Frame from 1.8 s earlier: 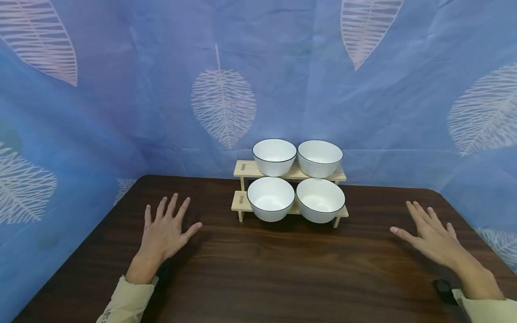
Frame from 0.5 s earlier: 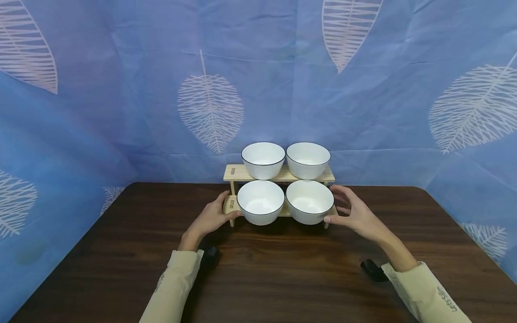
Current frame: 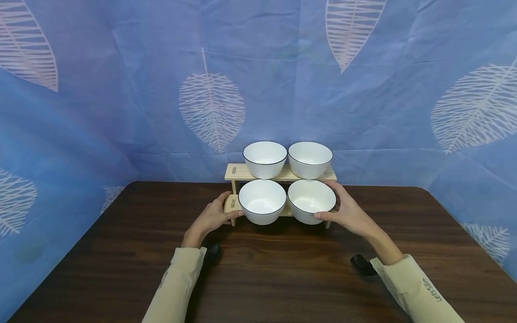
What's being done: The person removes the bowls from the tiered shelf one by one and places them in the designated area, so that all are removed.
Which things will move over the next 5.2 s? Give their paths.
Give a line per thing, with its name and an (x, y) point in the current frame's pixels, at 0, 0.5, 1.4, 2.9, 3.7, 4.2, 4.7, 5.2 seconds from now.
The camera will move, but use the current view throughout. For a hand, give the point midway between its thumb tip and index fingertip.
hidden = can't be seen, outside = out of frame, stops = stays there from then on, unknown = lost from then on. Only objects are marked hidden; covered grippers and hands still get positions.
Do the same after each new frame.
white bowl with dark rim: (312, 200) (311, 201) (321, 213) (283, 255) (260, 259) (243, 255) stops
right hand: (325, 196) (319, 198) (333, 209) (298, 248) (274, 255) (279, 244) (297, 213) (294, 205)

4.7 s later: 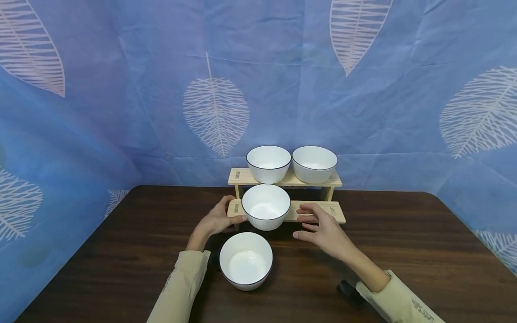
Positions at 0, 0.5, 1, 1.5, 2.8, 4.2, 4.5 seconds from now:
white bowl with dark rim: (266, 206) (266, 206) (266, 206) (266, 206) (264, 207) (293, 215) (296, 219)
right hand: (302, 218) (298, 210) (291, 206) (288, 204) (276, 203) (308, 212) (310, 215)

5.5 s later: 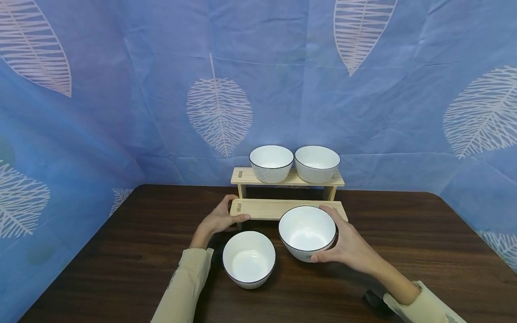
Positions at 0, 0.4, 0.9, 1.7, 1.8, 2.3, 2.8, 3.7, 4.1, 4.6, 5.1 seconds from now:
white bowl with dark rim: (307, 233) (308, 240) (308, 248) (309, 255) (309, 259) (304, 262) stops
right hand: (320, 229) (322, 235) (322, 243) (326, 250) (326, 254) (325, 256) (337, 221) (358, 175) (351, 168) (342, 167) (336, 163)

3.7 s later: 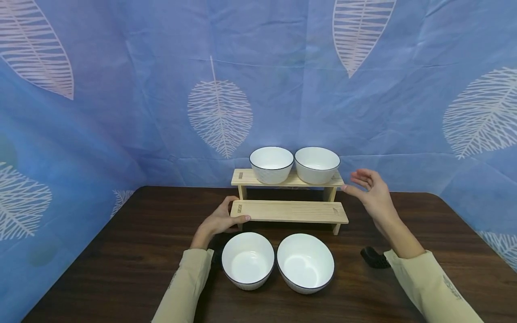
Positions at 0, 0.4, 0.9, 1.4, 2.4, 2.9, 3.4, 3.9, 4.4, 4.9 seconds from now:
white bowl with dark rim: (317, 165) (317, 165) (317, 165) (317, 165) (316, 165) (323, 169) (334, 175) (343, 187) (349, 206) (355, 218)
right hand: (357, 175) (351, 169) (341, 167) (336, 164) (331, 161) (335, 165) (345, 171) (357, 184) (364, 203) (370, 216)

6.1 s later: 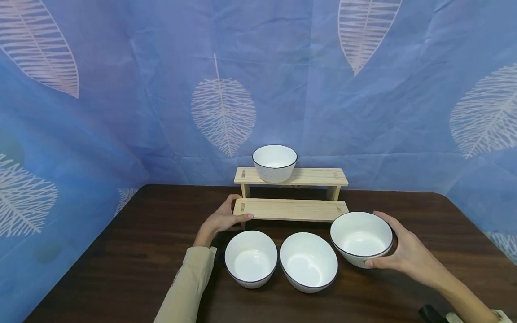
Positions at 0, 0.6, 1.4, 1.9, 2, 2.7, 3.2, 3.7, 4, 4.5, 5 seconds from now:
white bowl with dark rim: (361, 239) (362, 251) (367, 264) (361, 268) stops
right hand: (375, 234) (377, 244) (384, 256) (377, 229) (372, 223) (354, 184) (338, 167) (326, 161) (320, 160) (307, 157) (298, 158)

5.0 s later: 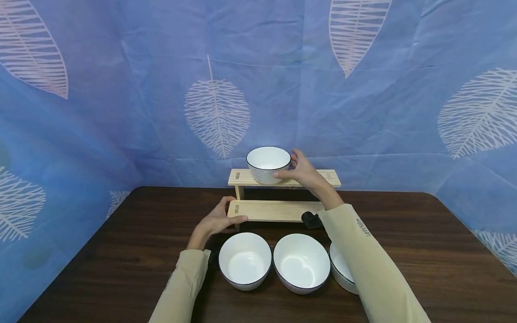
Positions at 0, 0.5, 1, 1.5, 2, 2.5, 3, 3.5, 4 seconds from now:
white bowl with dark rim: (268, 165) (268, 164) (268, 165) (271, 167) (285, 169) (302, 169) (317, 172) (334, 177) (352, 182)
right hand: (291, 159) (283, 160) (282, 161) (282, 163) (298, 163) (315, 163) (329, 167) (346, 171) (365, 178)

